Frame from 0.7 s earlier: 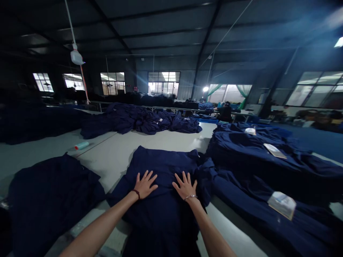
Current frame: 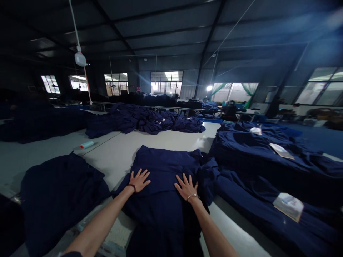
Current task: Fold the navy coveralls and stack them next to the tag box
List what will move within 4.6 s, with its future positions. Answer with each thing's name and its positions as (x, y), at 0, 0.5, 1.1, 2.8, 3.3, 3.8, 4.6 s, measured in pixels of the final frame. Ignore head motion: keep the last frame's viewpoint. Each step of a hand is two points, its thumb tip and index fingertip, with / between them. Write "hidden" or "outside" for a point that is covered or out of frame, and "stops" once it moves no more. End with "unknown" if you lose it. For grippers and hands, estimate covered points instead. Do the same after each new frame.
navy coverall: (163, 191) (164, 192) (167, 187) (172, 193) (166, 192) (166, 194) (165, 196)
left hand: (150, 181)/(150, 174) (171, 191)/(173, 182) (208, 173)/(208, 165) (183, 137)/(181, 137) (148, 159)/(150, 159) unknown
right hand: (175, 184)/(177, 176) (179, 188)/(178, 180) (213, 172)/(215, 166) (197, 158)/(199, 141) (203, 191)/(195, 179) (208, 199)/(201, 184) (204, 200)/(205, 180)

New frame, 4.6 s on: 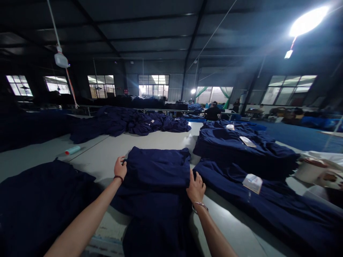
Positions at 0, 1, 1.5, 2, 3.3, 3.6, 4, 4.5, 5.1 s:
left hand: (125, 163)/(125, 157) (135, 175)/(136, 168) (131, 169)/(131, 157) (150, 181)/(151, 173) (144, 175)/(146, 172) (144, 170)/(147, 167) (164, 176)/(167, 174) (160, 168)/(162, 169) (159, 186)/(165, 176)
right hand: (192, 189)/(192, 171) (197, 186)/(189, 179) (180, 180)/(183, 172) (172, 180)/(173, 173) (167, 179)/(168, 171) (179, 184)/(178, 172) (184, 185)/(187, 171) (191, 180)/(190, 168) (181, 176)/(177, 170)

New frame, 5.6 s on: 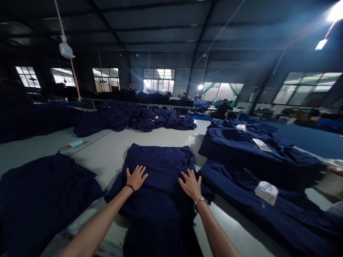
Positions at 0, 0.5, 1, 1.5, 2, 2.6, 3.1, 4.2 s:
left hand: (148, 175)/(147, 168) (148, 176)/(146, 168) (140, 167)/(136, 163) (134, 161)/(129, 165) (148, 172)/(151, 167) (146, 181)/(147, 171) (132, 184)/(134, 175) (149, 207)/(155, 193)

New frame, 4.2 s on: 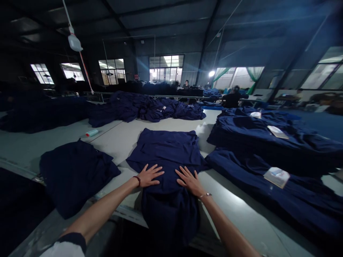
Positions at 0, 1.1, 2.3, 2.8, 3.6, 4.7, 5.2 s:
navy coverall: (169, 168) (169, 166) (168, 158) stops
left hand: (160, 185)/(165, 174) (161, 183)/(162, 181) (151, 163)/(157, 155) (149, 158)/(156, 147) (149, 165)/(161, 159) (169, 185)/(169, 180) (163, 173)/(167, 175)
right hand: (178, 181)/(176, 171) (182, 189)/(180, 188) (200, 174)/(197, 164) (200, 169)/(196, 160) (199, 174)/(195, 169) (186, 182)/(186, 181) (188, 182)/(186, 182)

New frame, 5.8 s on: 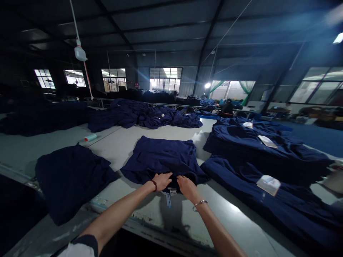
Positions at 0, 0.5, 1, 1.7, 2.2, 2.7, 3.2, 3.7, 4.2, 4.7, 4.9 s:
navy coverall: (165, 163) (165, 163) (164, 163) (165, 164) (165, 164) (165, 162) (166, 172) (167, 179) stops
left hand: (171, 181)/(174, 175) (168, 181)/(169, 178) (154, 172)/(165, 167) (169, 175)/(173, 172) (172, 186)/(173, 173) (169, 191)/(171, 175) (163, 209)/(168, 188) (168, 186)/(170, 176) (157, 160)/(155, 157) (149, 156)/(141, 155) (153, 153)/(151, 151)
right hand: (179, 181)/(177, 180) (185, 180)/(184, 179) (196, 180)/(190, 175) (177, 174)/(174, 171) (176, 181)/(174, 172) (178, 184)/(175, 176) (177, 196)/(174, 189) (185, 183)/(186, 175) (188, 167)/(189, 165) (186, 168)/(191, 165) (184, 158)/(187, 159)

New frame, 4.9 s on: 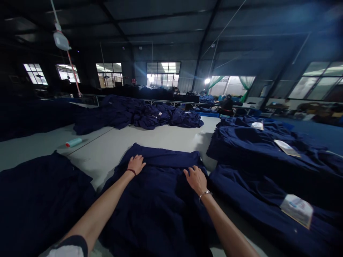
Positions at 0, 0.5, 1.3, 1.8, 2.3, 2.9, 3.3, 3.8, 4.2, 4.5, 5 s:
navy coverall: (161, 200) (158, 191) (157, 185) (157, 182) (156, 181) (158, 183) (159, 187) (157, 189) (158, 192) stops
left hand: (147, 163)/(144, 159) (148, 154)/(144, 151) (160, 152)/(161, 150) (148, 148)/(151, 146) (139, 144)/(140, 144) (148, 154)/(146, 150) (147, 158)/(145, 154) (147, 158)/(148, 155) (150, 157)/(152, 154) (152, 181)/(157, 173) (149, 190)/(154, 181)
right hand: (185, 171)/(188, 170) (184, 171)/(186, 162) (175, 161)/(174, 158) (180, 154)/(182, 151) (180, 155)/(183, 151) (180, 156)/(182, 152) (185, 161)/(188, 158) (182, 163)/(181, 158) (181, 162)/(181, 158) (175, 176)/(173, 168) (178, 186)/(175, 179)

